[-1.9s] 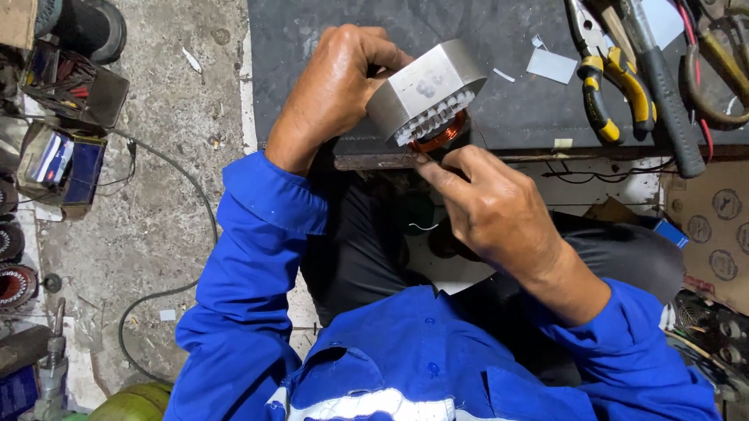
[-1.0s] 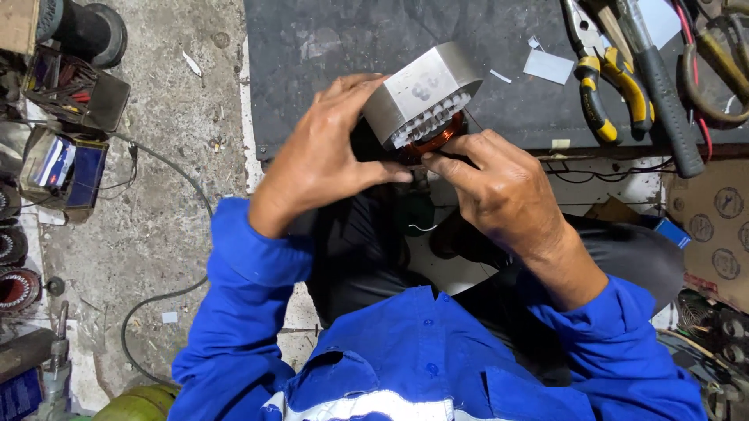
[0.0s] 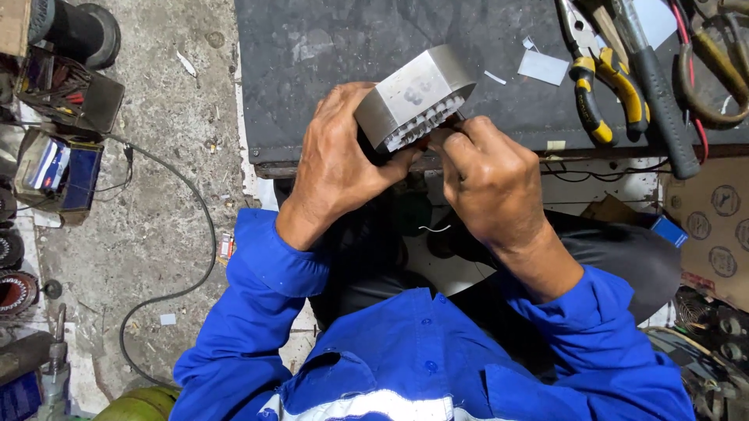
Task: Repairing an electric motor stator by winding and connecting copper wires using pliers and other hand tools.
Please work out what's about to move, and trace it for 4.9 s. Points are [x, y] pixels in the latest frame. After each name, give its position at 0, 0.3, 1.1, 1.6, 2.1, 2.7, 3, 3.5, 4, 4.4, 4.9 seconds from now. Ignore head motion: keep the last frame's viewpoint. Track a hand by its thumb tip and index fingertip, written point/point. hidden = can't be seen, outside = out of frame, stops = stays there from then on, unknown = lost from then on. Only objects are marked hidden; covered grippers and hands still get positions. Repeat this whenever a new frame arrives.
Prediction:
thin copper wire strand: hidden hidden [437, 154] [433, 156] [460, 125] [464, 124] [448, 185] [455, 181] [453, 173] [452, 162] [444, 165]
left hand: [414, 147]/[388, 96] [423, 154]/[391, 89] [416, 149]/[388, 93] [417, 147]/[388, 91] [422, 153]/[390, 88] [415, 157]/[393, 125] [415, 155]/[391, 125] [422, 154]/[397, 118] [419, 158]/[393, 122] stops
right hand: [460, 136]/[459, 160] [431, 174]/[439, 160] [448, 157]/[452, 153] [451, 163]/[450, 168] [462, 134]/[470, 124] [467, 124]/[487, 166] [467, 122]/[491, 183] [427, 195]/[474, 179] [452, 190]/[457, 168] [456, 177]/[454, 166] [452, 165]/[449, 159]

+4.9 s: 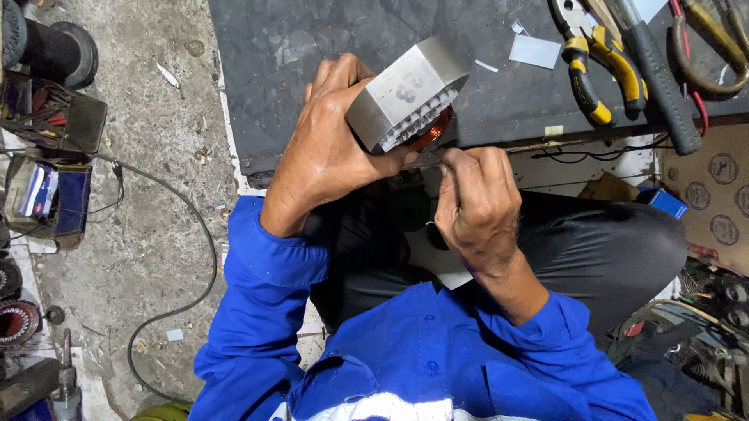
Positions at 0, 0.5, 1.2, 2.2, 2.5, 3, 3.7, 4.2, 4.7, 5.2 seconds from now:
thin copper wire strand: [441, 163] [436, 161] [434, 155] [447, 162] [448, 163] [449, 162] [482, 154] [523, 210] [497, 259] [509, 233]
left hand: [415, 159]/[384, 124] [417, 158]/[385, 125] [408, 165]/[391, 112] [361, 81]/[394, 51] [391, 76]/[412, 70] [387, 69]/[396, 75] [377, 93]/[379, 69] [460, 233]/[463, 223] [515, 254]/[546, 224] [503, 242]/[511, 229]
right hand: [449, 162]/[446, 155] [438, 162]/[444, 156] [447, 157]/[443, 160] [456, 165]/[451, 172] [461, 165]/[456, 173] [461, 169]/[452, 173] [505, 162]/[492, 160] [565, 221]/[562, 210] [546, 250]/[556, 245] [522, 236]/[527, 235]

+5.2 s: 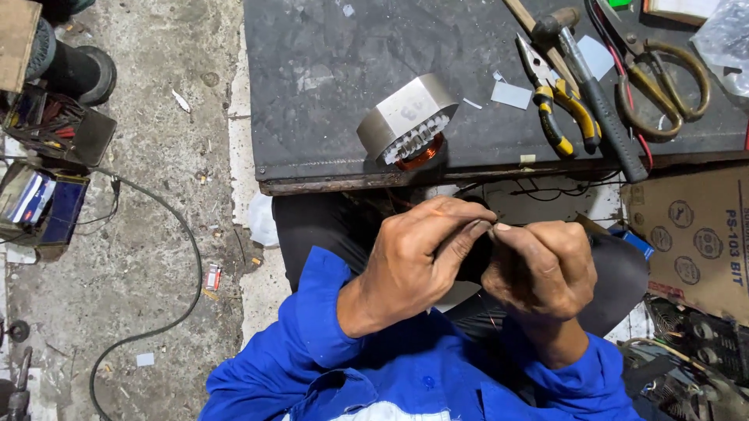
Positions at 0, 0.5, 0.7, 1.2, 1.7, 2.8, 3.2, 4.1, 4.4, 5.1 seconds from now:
thin copper wire strand: [489, 225] [474, 230] [471, 224] [465, 208] [452, 245] [442, 236] [444, 234] [454, 238] [449, 234] [459, 239]
left hand: [483, 227]/[490, 217] [472, 234]/[480, 222] [463, 221]/[474, 220] [456, 206]/[459, 203] [445, 237]/[449, 230] [440, 242]/[438, 241] [446, 231]/[453, 230] [449, 234]/[454, 229] [446, 229]/[453, 228] [452, 234]/[456, 232]
right hand: [500, 231]/[504, 229] [486, 227]/[484, 230] [478, 226]/[482, 221] [479, 218]/[475, 209] [462, 244]/[463, 239] [469, 247]/[454, 249] [462, 234]/[454, 241] [468, 254]/[467, 241] [462, 241]/[457, 246] [467, 243]/[464, 239]

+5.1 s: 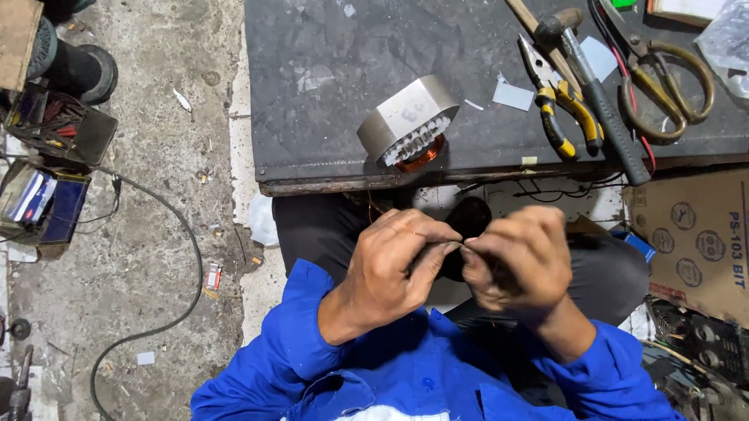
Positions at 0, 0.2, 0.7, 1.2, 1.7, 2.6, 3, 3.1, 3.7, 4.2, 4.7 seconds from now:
left hand: [454, 238]/[459, 237] [453, 238]/[459, 236] [457, 235]/[462, 231] [443, 230]/[450, 227] [452, 237]/[458, 238] [451, 236]/[455, 235] [444, 232]/[449, 232] [438, 230]/[443, 227] [446, 237]/[452, 238] [443, 237]/[446, 239] [445, 236]/[444, 233]
right hand: [469, 248]/[467, 243] [472, 246]/[464, 252] [483, 244]/[474, 247] [484, 235]/[494, 227] [467, 248]/[467, 243] [477, 235]/[469, 244] [468, 234]/[463, 239] [488, 228]/[512, 215] [464, 243]/[460, 243] [472, 238]/[474, 246] [466, 239]/[464, 244]

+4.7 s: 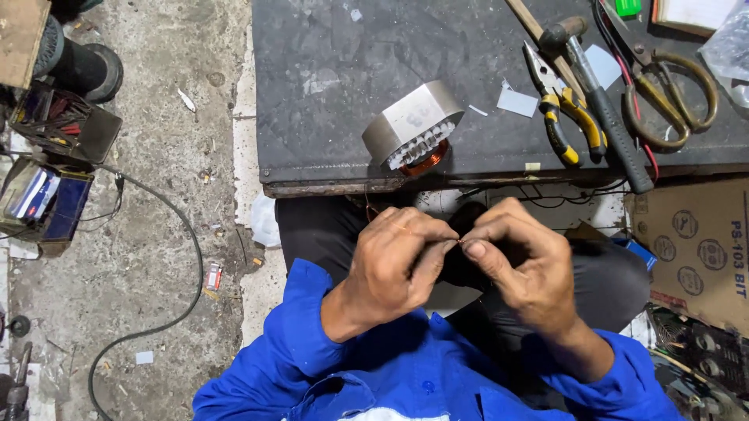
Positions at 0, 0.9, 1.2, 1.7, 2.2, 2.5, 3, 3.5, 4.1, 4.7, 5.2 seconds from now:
thin copper wire strand: [458, 241] [466, 238] [464, 242] [466, 237] [467, 243] [470, 241] [469, 236] [473, 231] [487, 212] [494, 214] [501, 215]
left hand: [451, 239]/[450, 236] [449, 231]/[454, 231] [451, 237]/[453, 239] [454, 235]/[454, 232] [452, 238]/[456, 237] [454, 233]/[461, 235] [457, 230]/[463, 226] [466, 228]/[468, 226] [470, 220]/[486, 204] [470, 223]/[475, 209] [480, 225]/[493, 218]
right hand: [472, 242]/[470, 247] [495, 238]/[499, 222] [483, 236]/[488, 245] [489, 242]/[481, 234] [491, 244]/[485, 246] [485, 245]/[484, 242] [493, 241]/[484, 244] [486, 237]/[481, 230] [501, 218]/[494, 215] [505, 225]/[516, 219] [510, 213]/[511, 211]

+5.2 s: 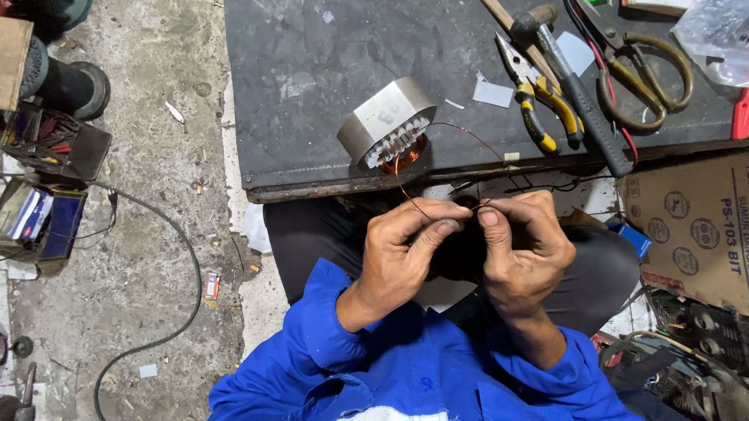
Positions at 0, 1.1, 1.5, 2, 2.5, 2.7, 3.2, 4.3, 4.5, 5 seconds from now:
thin copper wire strand: [475, 207] [453, 195] [450, 198] [442, 216] [441, 217] [439, 216] [454, 198] [463, 221] stops
left hand: [453, 218]/[466, 211] [421, 198]/[432, 188] [426, 200]/[435, 182] [434, 211]/[442, 204] [432, 212]/[436, 206] [428, 210]/[432, 203] [421, 191]/[423, 186] [443, 209]/[448, 202] [442, 207]/[448, 198] [404, 185]/[425, 177]
right hand: [485, 205]/[486, 203] [457, 226]/[452, 215] [467, 210]/[469, 203] [453, 217]/[448, 216] [454, 222]/[443, 215] [461, 221]/[449, 213] [466, 222]/[459, 217] [483, 205]/[480, 200] stops

